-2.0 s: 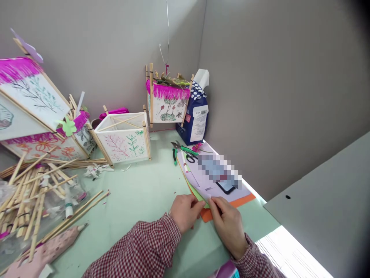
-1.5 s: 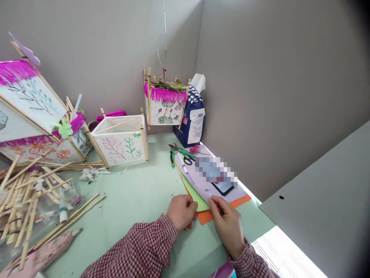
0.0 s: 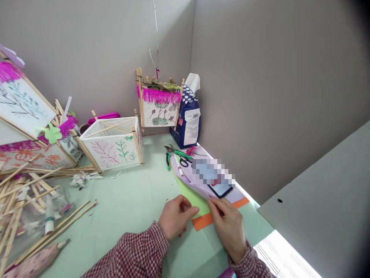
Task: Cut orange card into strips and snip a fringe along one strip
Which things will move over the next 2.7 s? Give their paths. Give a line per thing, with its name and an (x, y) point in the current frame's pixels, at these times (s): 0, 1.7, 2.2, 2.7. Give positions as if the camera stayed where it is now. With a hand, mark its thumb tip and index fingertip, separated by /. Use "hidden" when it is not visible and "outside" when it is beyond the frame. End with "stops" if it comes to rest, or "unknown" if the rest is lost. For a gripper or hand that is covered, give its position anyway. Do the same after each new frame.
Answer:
orange card sheet: (203, 222) (207, 211) hidden hidden
left hand: (197, 207)/(191, 209) (197, 198)/(205, 188) (199, 199)/(200, 188) (198, 196)/(206, 190)
right hand: (211, 204)/(208, 201) (213, 215)/(208, 205) unknown

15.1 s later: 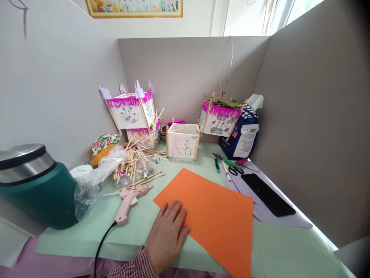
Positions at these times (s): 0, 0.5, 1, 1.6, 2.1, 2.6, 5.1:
orange card sheet: (209, 216) (204, 216) (199, 217) (197, 217) (199, 212) (198, 212) (192, 209)
left hand: (187, 228)/(189, 212) (181, 226)/(182, 213) (181, 219)/(178, 209) (180, 222)/(179, 204) (180, 224)/(179, 207) (182, 234)/(185, 220) unknown

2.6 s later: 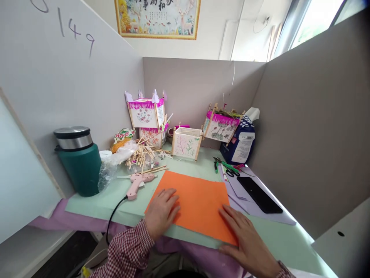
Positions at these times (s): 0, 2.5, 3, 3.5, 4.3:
orange card sheet: (194, 202) (189, 200) (189, 200) (188, 199) (186, 198)

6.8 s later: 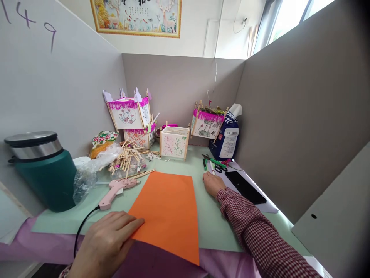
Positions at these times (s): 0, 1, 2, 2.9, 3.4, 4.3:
orange card sheet: (168, 208) (168, 204) (169, 203) (171, 196) (179, 196) (178, 190)
left hand: (133, 229)/(144, 222) (139, 228)/(150, 222) (141, 228)/(152, 222) (151, 222)/(160, 215) (156, 215)/(166, 209) (155, 204)/(151, 211)
right hand: (207, 180)/(205, 180) (206, 179)/(205, 181) (206, 181)/(205, 181) outside/(278, 265) (202, 220)/(194, 203) (202, 201)/(206, 210)

